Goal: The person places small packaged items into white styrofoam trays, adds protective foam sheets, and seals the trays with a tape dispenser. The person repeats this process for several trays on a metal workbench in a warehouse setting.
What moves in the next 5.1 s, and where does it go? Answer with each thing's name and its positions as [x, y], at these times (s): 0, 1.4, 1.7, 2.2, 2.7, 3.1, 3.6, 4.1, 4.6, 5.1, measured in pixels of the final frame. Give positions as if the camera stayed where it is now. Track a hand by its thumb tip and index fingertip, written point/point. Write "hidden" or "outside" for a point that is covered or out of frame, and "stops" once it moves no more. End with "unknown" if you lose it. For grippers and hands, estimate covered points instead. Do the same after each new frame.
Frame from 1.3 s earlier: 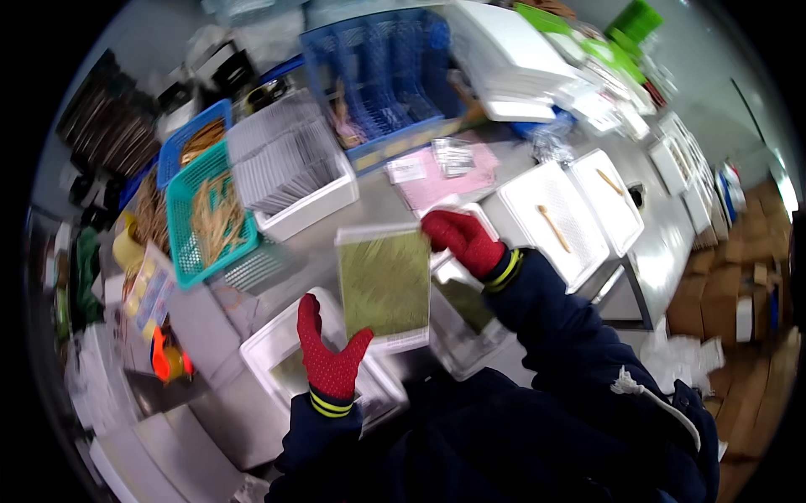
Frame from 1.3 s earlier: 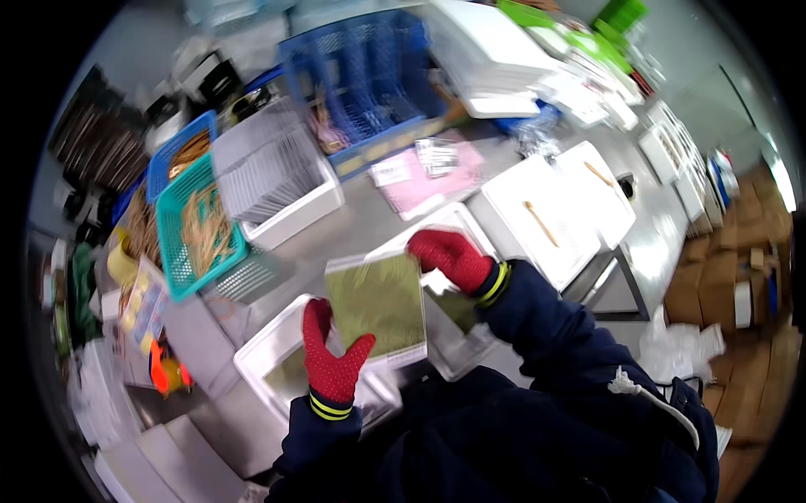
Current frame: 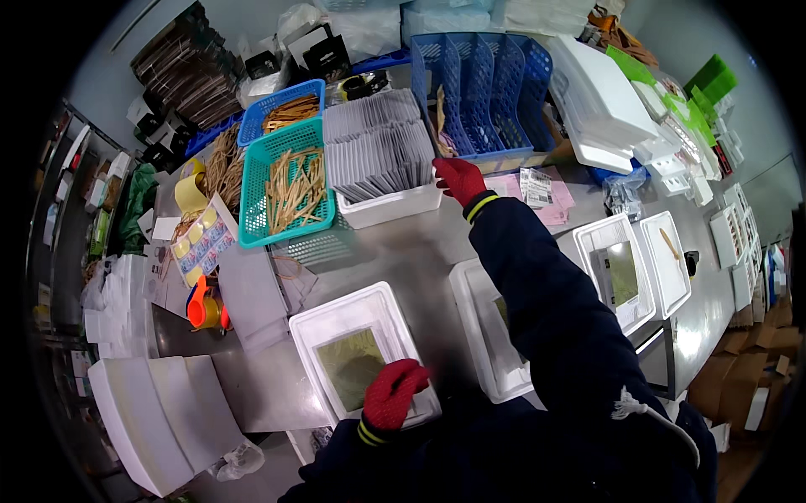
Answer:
green leaf-print booklet: hidden [649, 294] [670, 257] [690, 255] [690, 255] [690, 255] hidden hidden hidden hidden
white perforated foam insert: hidden [674, 169] [674, 169] [674, 169] [674, 169] [652, 148] [687, 238] [674, 256] stops
left hand: [416, 378]/[416, 367] [607, 301]/[595, 284] [620, 307]/[610, 298] [576, 389]/[580, 377] [548, 376]/[547, 360] [627, 334]/[625, 321] [647, 307]/[644, 290] [632, 259]/[629, 234] [640, 256]/[636, 235] [642, 236]/[634, 214]
right hand: [435, 161]/[434, 166] [630, 311]/[627, 289] [677, 264]/[678, 257] [620, 258]/[621, 246] [648, 193]/[650, 180] [647, 156]/[643, 145] [686, 287]/[685, 273] [674, 303]/[675, 282] [657, 254]/[662, 229] [658, 253]/[663, 228]

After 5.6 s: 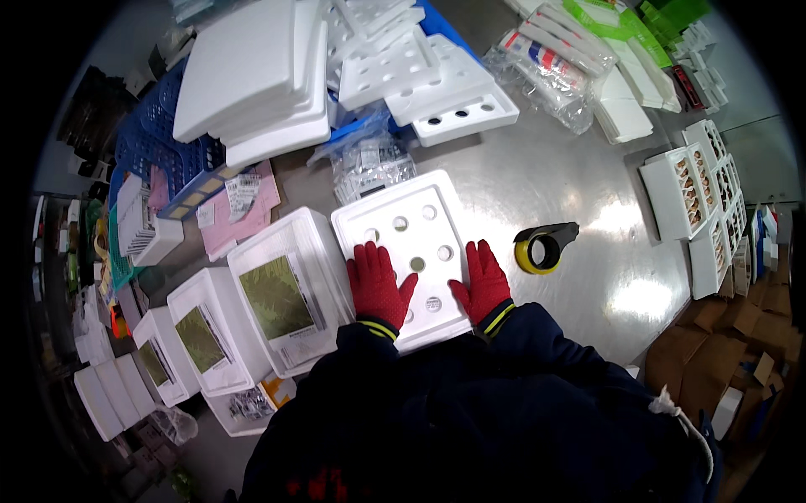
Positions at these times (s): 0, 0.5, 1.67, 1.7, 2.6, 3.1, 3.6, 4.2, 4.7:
white perforated foam insert: [441, 83] [431, 81] [288, 298] stops
white perforated foam insert: [465, 114] [465, 114] [465, 114] [465, 114] [465, 114] [465, 114] [505, 142] [227, 269] [200, 337]
left hand: [411, 278]/[382, 251] [414, 288]/[395, 260] [283, 344]/[266, 328] [291, 343]/[268, 326] [277, 256]/[245, 234] [271, 254]/[240, 236] [305, 292]/[274, 276] [200, 359]/[195, 345] [196, 318]/[179, 305]
right hand: [455, 283]/[473, 245] [452, 87]/[444, 73] [277, 237]/[268, 227] [274, 238]/[265, 229] [312, 299]/[304, 257] [416, 183]/[442, 148] [516, 174]/[521, 178] [286, 296]/[288, 254] [247, 346]/[237, 311]

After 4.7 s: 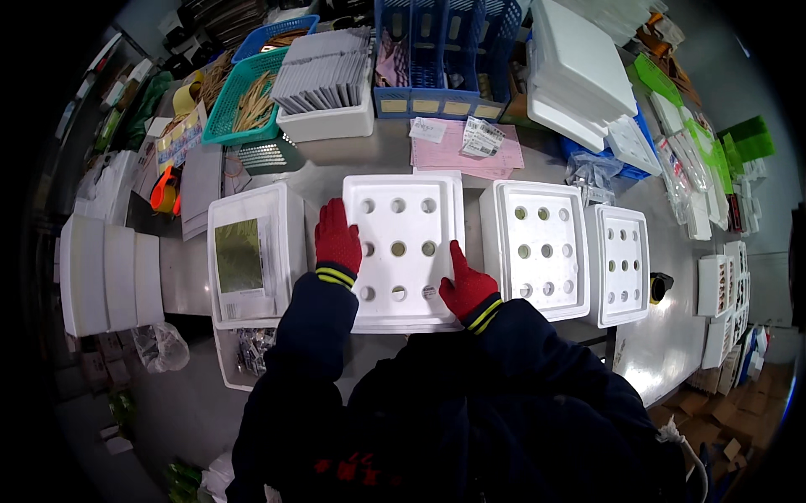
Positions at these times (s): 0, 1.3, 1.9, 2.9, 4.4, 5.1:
white perforated foam insert: [398, 249] [410, 248] [401, 232] stops
white perforated foam insert: [635, 145] [635, 145] [631, 149] [222, 259] [246, 257] [248, 262]
left hand: [353, 227]/[338, 201] [412, 289]/[399, 254] [410, 292]/[391, 256] [221, 286]/[233, 263] [256, 299]/[229, 278] [254, 295]/[230, 277]
right hand: [445, 284]/[458, 241] [445, 288]/[446, 253] [627, 179]/[632, 167] [247, 326]/[227, 314] [272, 219]/[276, 176] [222, 212]/[221, 188]

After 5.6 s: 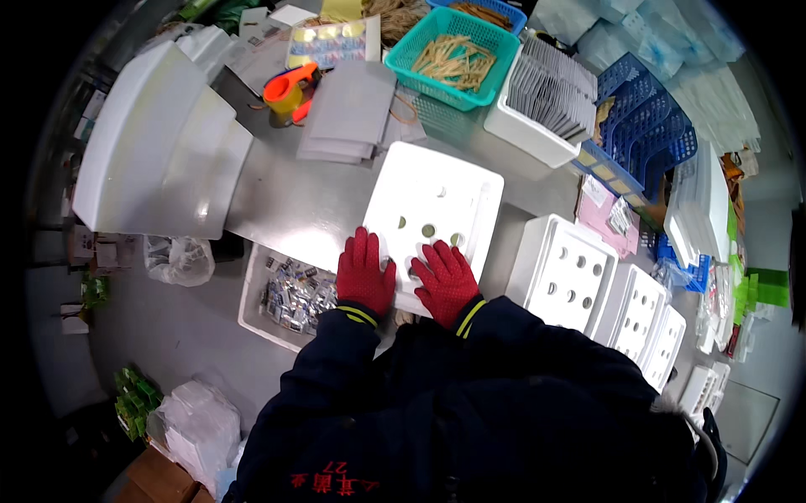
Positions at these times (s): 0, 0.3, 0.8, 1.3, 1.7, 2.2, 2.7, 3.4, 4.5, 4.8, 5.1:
clear condiment packet: hidden hidden hidden hidden hidden hidden [348, 279] [320, 304] [430, 191] [443, 192] [443, 192]
clear condiment packet: hidden hidden hidden hidden hidden hidden [291, 308] [270, 335] [569, 273] [574, 265] [580, 274]
left hand: [391, 267]/[373, 236] [388, 237]/[373, 223] [382, 219]/[373, 219] [390, 251]/[389, 235] [346, 353]/[344, 349] [314, 327]/[297, 318] [294, 318]/[289, 311] [280, 348]/[280, 335] [420, 221]/[414, 182] [422, 236]/[418, 209] [352, 359]/[348, 348]
right hand: [423, 292]/[418, 262] [435, 258]/[433, 230] [443, 258]/[438, 229] [417, 187]/[411, 162] [317, 312]/[303, 301] [346, 301]/[345, 274] [356, 279]/[355, 275] [352, 322]/[347, 297] [564, 289]/[550, 289] [561, 271]/[572, 257] [362, 347]/[355, 335]

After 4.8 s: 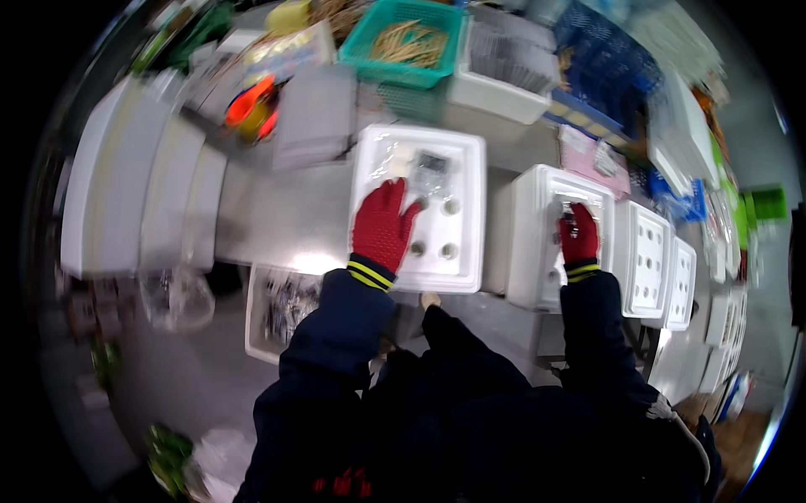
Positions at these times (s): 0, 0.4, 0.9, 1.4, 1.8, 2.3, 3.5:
clear condiment packet: hidden hidden hidden [331, 309] [351, 334] [407, 356] [649, 237]
clear condiment packet: hidden hidden hidden [296, 340] [309, 357] [276, 343] [680, 295]
left hand: [413, 215]/[402, 189] [371, 363]/[364, 353] [357, 361]/[352, 359] [312, 341]/[316, 342] [317, 361]/[324, 366] [290, 363]/[282, 352] [645, 295]/[641, 301]
right hand: [560, 223]/[567, 206] [378, 348]/[368, 338] [339, 309]/[342, 310] [340, 299]/[343, 299] [368, 330]/[367, 328] [426, 367]/[424, 360] [669, 298]/[670, 285]

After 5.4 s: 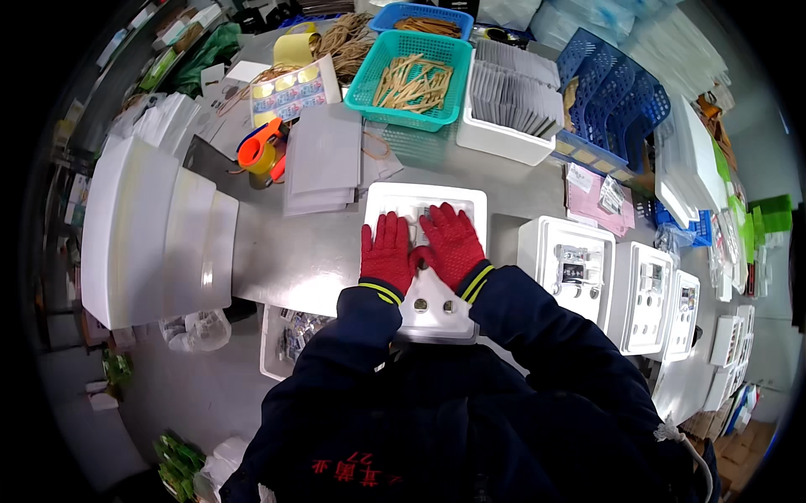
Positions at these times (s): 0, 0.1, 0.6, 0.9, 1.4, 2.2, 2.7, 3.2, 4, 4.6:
white ice pack: hidden hidden hidden hidden outside outside outside [517, 471] [463, 459] [461, 429]
left hand: [417, 249]/[402, 219] [408, 245]/[401, 218] [358, 268]/[354, 265] [363, 374]/[352, 367] [466, 491]/[463, 488] outside/[460, 501] outside [522, 474]/[530, 462] [466, 464]/[465, 447] [462, 435]/[460, 419]
right hand: [429, 249]/[427, 219] [419, 256]/[419, 222] [403, 256]/[396, 227] [382, 218]/[372, 204] [323, 215]/[313, 201] [354, 468]/[351, 464] outside outside outside outside

